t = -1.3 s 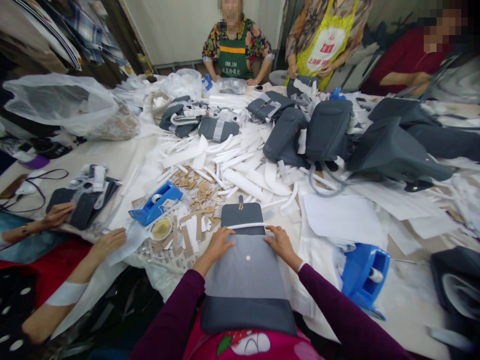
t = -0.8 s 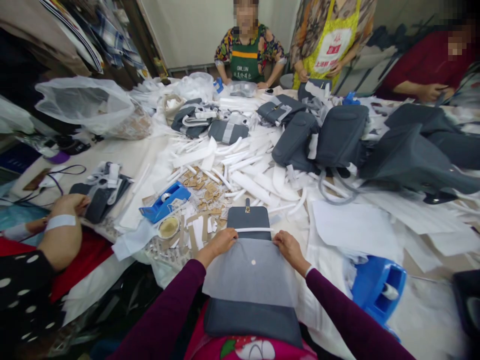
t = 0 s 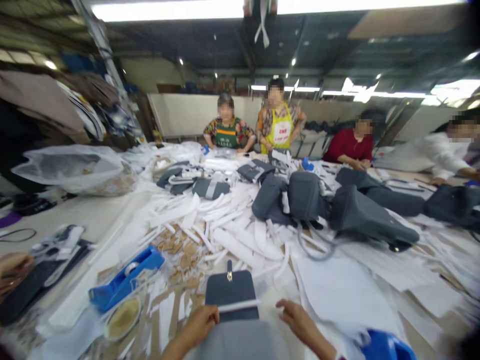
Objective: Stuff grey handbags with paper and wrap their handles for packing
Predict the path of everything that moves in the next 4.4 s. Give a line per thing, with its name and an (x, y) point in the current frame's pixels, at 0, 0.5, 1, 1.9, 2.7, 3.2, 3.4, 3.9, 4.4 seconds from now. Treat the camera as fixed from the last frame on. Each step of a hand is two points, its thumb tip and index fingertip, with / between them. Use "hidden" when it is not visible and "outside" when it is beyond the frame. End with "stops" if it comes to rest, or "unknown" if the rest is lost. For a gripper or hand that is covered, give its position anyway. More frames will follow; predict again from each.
translucent white tissue sheet: (239, 342) outside outside (232, 356) outside outside (234, 356) (232, 355) (240, 356)
white foam strip: (239, 305) (239, 305) (239, 305) (239, 305) (239, 305) (239, 305) (239, 305) (239, 305) (254, 295)
left hand: (211, 322)/(217, 322) (206, 328)/(209, 314) (207, 323)/(207, 315) (208, 312)/(207, 316) (228, 323)/(227, 319) (227, 313)/(226, 319) (222, 309)/(222, 313) (231, 317)/(235, 307) (242, 341)/(243, 317)
right hand: (279, 315)/(274, 310) (268, 326)/(264, 311) (268, 320)/(265, 314) (244, 326)/(233, 315) (233, 332)/(236, 315) (243, 317)/(239, 313) (244, 315)/(242, 314) (244, 313)/(244, 310) (280, 308)/(276, 306)

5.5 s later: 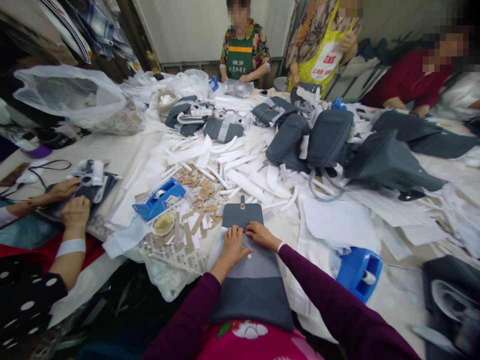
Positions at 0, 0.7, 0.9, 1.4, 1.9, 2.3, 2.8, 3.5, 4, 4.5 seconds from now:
grey handbag with gold clasp: (249, 272) (249, 272) (249, 272) (249, 271) (250, 281) (249, 286) (250, 289) (249, 288) (249, 286) (244, 281)
left hand: (252, 249)/(243, 233) (232, 233)/(230, 228) (246, 249)/(244, 233) (247, 252)/(247, 236) (245, 266)/(240, 244) (236, 258)/(225, 237) (234, 260)/(233, 244) (224, 264)/(232, 252) (224, 261)/(233, 252) (220, 259)/(231, 252)
right hand: (247, 234)/(246, 235) (246, 239)/(244, 236) (246, 237)/(244, 234) (241, 211)/(244, 207) (249, 255)/(248, 252) (250, 257)/(249, 255) (253, 253)/(251, 257) (250, 270)/(248, 271) (253, 264)/(249, 264) (242, 267)/(243, 266)

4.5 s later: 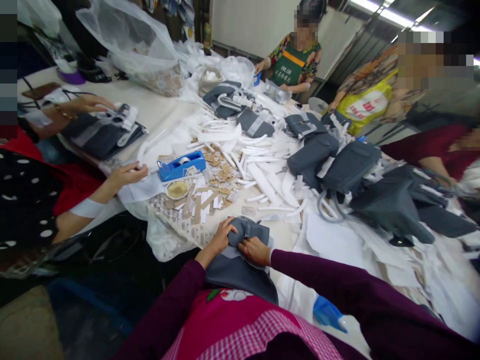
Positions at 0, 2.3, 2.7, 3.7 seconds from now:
grey handbag with gold clasp: (241, 263) (259, 250) (259, 251) (253, 243)
white tissue sheet: (336, 245) (336, 245) (341, 239) (411, 250)
left hand: (225, 237)/(237, 234) (250, 243)/(252, 236) (252, 244)/(254, 237) (244, 242)/(250, 235)
right hand: (243, 251)/(242, 251) (292, 264)/(289, 259) (332, 243)/(326, 240) outside

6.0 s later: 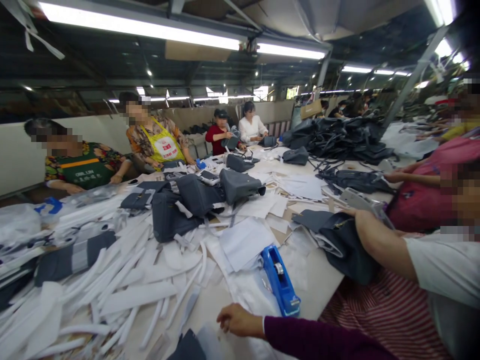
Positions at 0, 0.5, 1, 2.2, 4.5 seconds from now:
translucent white tissue sheet: (211, 345) (211, 345) (211, 345) (211, 345) (148, 334)
right hand: (225, 325)/(216, 323) (193, 350)/(191, 344) (211, 352)/(212, 352) outside unknown

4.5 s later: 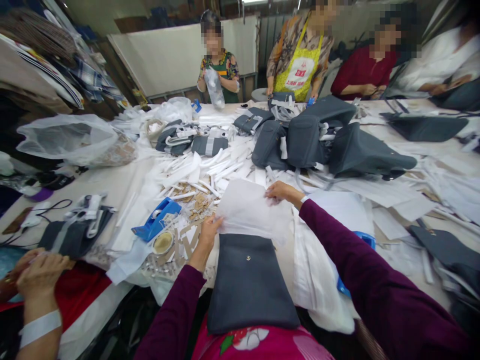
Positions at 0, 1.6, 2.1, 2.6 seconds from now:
translucent white tissue sheet: (247, 210) (342, 205) (347, 213) (293, 216)
left hand: (226, 219)/(224, 215) (316, 224)/(316, 224) (316, 226)/(315, 226) (303, 238)/(304, 232)

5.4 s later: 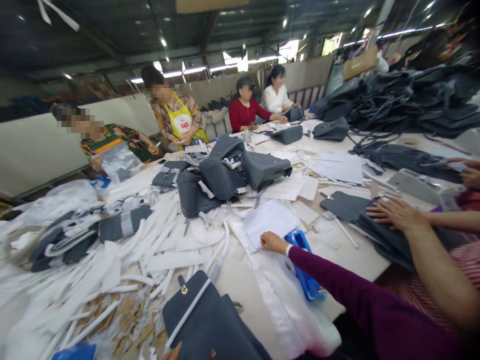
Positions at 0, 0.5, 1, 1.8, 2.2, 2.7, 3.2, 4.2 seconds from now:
right hand: (269, 248)/(266, 248) (265, 248)/(267, 246) (270, 240)/(265, 236) (270, 231)/(269, 232) (273, 228)/(270, 230) (277, 225)/(274, 228) (277, 239)/(273, 235) (274, 241)/(272, 235)

